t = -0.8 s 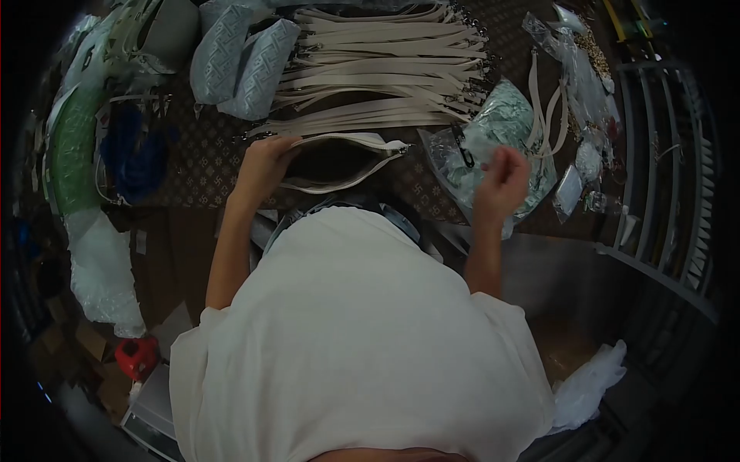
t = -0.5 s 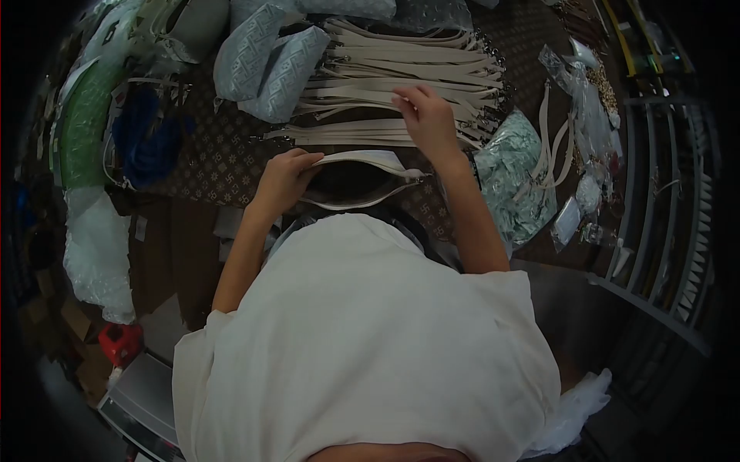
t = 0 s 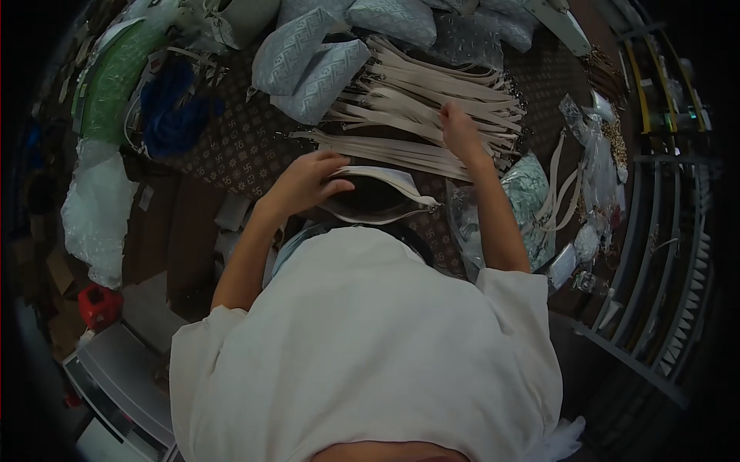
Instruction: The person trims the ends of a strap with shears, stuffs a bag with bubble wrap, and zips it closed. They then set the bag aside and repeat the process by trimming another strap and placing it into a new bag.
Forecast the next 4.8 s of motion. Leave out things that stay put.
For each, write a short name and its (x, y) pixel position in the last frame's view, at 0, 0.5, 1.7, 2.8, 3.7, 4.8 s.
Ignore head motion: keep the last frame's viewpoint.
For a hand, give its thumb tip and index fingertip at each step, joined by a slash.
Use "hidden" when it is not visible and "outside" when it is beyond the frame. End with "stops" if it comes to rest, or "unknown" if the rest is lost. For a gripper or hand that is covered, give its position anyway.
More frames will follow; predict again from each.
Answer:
beige strap with metal clasps: (428, 106) (434, 158) (432, 173) (559, 147) stops
beige strap with metal clasps: hidden hidden hidden (427, 133) (447, 199) (377, 175)
small black shears: (482, 209) (482, 209) (482, 209) (482, 209) (482, 209) (501, 195)
cream zippered bag: (372, 194) (385, 203) stops
left hand: (341, 183)/(350, 166) (366, 182)/(361, 198) (347, 183)/(349, 183) (394, 142)/(405, 122) (352, 233)/(365, 239) (369, 204)/(386, 208)
right hand: (440, 117)/(443, 113) (495, 139)/(506, 144) (496, 207)/(514, 190) (451, 147)/(449, 139) (562, 172)/(559, 176) (489, 196)/(497, 196)

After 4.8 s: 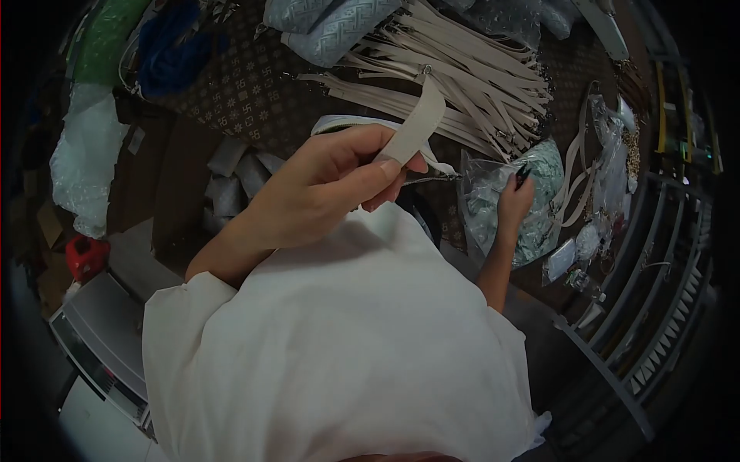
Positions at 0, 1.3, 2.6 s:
small black shears: (521, 177) (441, 179) (497, 162)
right hand: (506, 174)/(514, 176) (435, 202)/(448, 165) (480, 179)/(481, 148)

